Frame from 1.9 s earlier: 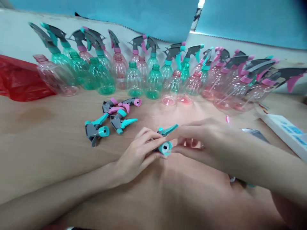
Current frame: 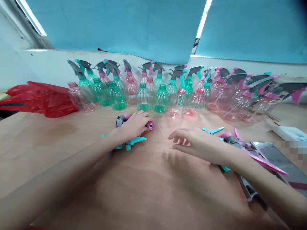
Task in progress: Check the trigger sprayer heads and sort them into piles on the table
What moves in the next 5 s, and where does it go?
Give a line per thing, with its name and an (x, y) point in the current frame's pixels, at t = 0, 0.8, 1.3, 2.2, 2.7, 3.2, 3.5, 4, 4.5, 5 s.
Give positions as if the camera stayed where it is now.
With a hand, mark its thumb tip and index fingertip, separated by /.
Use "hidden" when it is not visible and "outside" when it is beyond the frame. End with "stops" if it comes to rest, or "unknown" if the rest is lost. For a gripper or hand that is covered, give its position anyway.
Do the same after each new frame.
pink and grey trigger sprayer head: (146, 125) (171, 162) (172, 162) (172, 165) (173, 166) (172, 166) (171, 165) (172, 166) (172, 167) (171, 164)
left hand: (149, 128)/(152, 125) (176, 160)/(175, 150) (176, 162)/(176, 153) (178, 165)/(177, 154) (179, 164)/(178, 156) (177, 165)/(176, 156) (175, 161)/(176, 153) (176, 162)/(176, 155) (178, 168)/(176, 158) (177, 164)/(178, 153)
right hand: (176, 147)/(171, 142) (181, 151)/(182, 154) (180, 157)/(179, 158) (178, 167)/(171, 148) (178, 172)/(169, 151) (178, 171)/(169, 151) (177, 166)/(169, 150) (179, 166)/(171, 153) (182, 167)/(174, 156) (182, 151)/(182, 149)

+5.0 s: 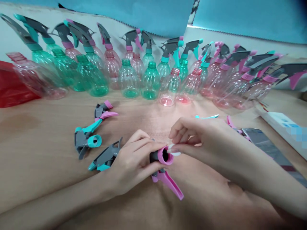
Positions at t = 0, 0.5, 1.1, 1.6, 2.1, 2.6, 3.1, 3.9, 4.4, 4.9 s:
pink and grey trigger sprayer head: (160, 162) (160, 161) (160, 161) (160, 161) (160, 161) (160, 161) (160, 161) (160, 159) (161, 160) (165, 158)
left hand: (167, 162)/(168, 149) (166, 160)/(168, 146) (165, 159)/(167, 147) (165, 160)/(166, 150) (165, 161)/(166, 150) (166, 160)/(166, 149) (163, 160)/(166, 149) (167, 160)/(168, 147) (164, 160)/(168, 147) (167, 154)/(165, 155)
right hand: (173, 147)/(174, 145) (176, 147)/(175, 144) (174, 146)/(175, 142) (175, 153)/(171, 154) (175, 156)/(172, 161) (175, 152)/(170, 159) (175, 149)/(169, 159) (179, 157)/(175, 172) (181, 154)/(172, 166) (180, 147)/(175, 157)

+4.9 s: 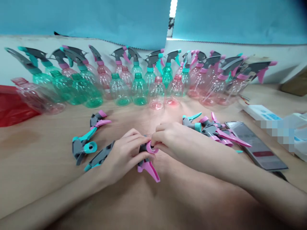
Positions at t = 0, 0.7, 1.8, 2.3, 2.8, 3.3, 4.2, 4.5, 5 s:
pink and grey trigger sprayer head: (146, 153) (218, 125) (193, 129) stops
teal and grey trigger sprayer head: (100, 157) (100, 157) (100, 157) (100, 157) (113, 164) (131, 170) (128, 165) stops
left hand: (153, 152)/(152, 153) (225, 122)/(215, 119) unknown
right hand: (163, 144)/(159, 154) (221, 106)/(208, 105) (154, 159)/(150, 147) (151, 163)/(149, 155) (153, 162)/(152, 158) (152, 160)/(158, 160) (151, 164)/(152, 154) (148, 164)/(154, 152) (149, 163)/(150, 155)

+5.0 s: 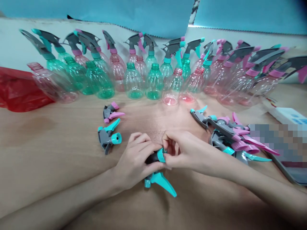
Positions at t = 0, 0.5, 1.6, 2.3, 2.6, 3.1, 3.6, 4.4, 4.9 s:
teal and grey trigger sprayer head: (155, 164) (155, 163) (155, 159) (155, 161) (153, 159) (153, 161) (154, 157) (165, 162) (216, 138)
left hand: (171, 161)/(162, 152) (169, 162)/(163, 151) (168, 165)/(163, 150) (171, 171)/(166, 157) (169, 166)/(163, 151) (170, 172)/(163, 154) (168, 162)/(162, 146) (174, 161)/(167, 156) (222, 139)/(218, 128)
right hand: (168, 161)/(170, 153) (174, 154)/(172, 151) (170, 153)/(168, 153) (173, 163)/(163, 149) (168, 157)/(155, 138) (171, 160)/(153, 139) (165, 152)/(159, 140) (181, 152)/(171, 154) (283, 112)/(276, 122)

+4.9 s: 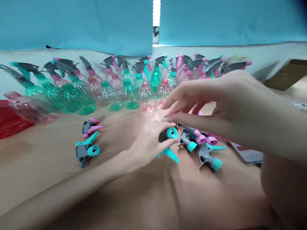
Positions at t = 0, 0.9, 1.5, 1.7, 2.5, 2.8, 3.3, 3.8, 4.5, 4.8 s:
teal and grey trigger sprayer head: (166, 139) (165, 122) (161, 125) (165, 128) (163, 125) stops
teal and grey trigger sprayer head: (85, 150) (85, 150) (85, 150) (82, 152) (132, 155) (133, 153) (131, 151) (131, 149) (126, 150) (128, 150)
left hand: (178, 139)/(175, 129) (163, 126)/(164, 124) (91, 139)/(99, 133) (89, 153)/(93, 142) (142, 161)/(138, 150) (139, 156)/(139, 149) (136, 152)/(138, 150) (140, 154)/(139, 142) (139, 155)/(134, 140) (141, 156)/(136, 141)
right hand: (179, 116)/(174, 123) (173, 118)/(172, 112) (162, 136)/(161, 128) (165, 135)/(169, 133) (145, 155)/(148, 158) (144, 155)/(146, 155) (143, 156)/(141, 154) (140, 149)/(142, 146) (135, 151)/(134, 161) (141, 149)/(137, 159)

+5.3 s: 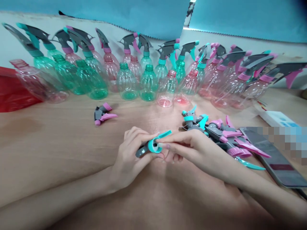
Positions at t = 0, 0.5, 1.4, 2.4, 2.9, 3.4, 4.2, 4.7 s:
left hand: (161, 153)/(160, 138) (162, 152)/(160, 139) (165, 157)/(163, 149) (161, 154)/(160, 139) (163, 156)/(161, 140) (163, 154)/(160, 139) (162, 155)/(161, 143) (163, 153)/(160, 143)
right hand: (164, 148)/(156, 156) (160, 152)/(159, 150) (164, 151)/(163, 156) (163, 155)/(158, 155) (167, 148)/(165, 149) (165, 147)/(161, 146) (162, 152)/(158, 151) (166, 151)/(158, 147)

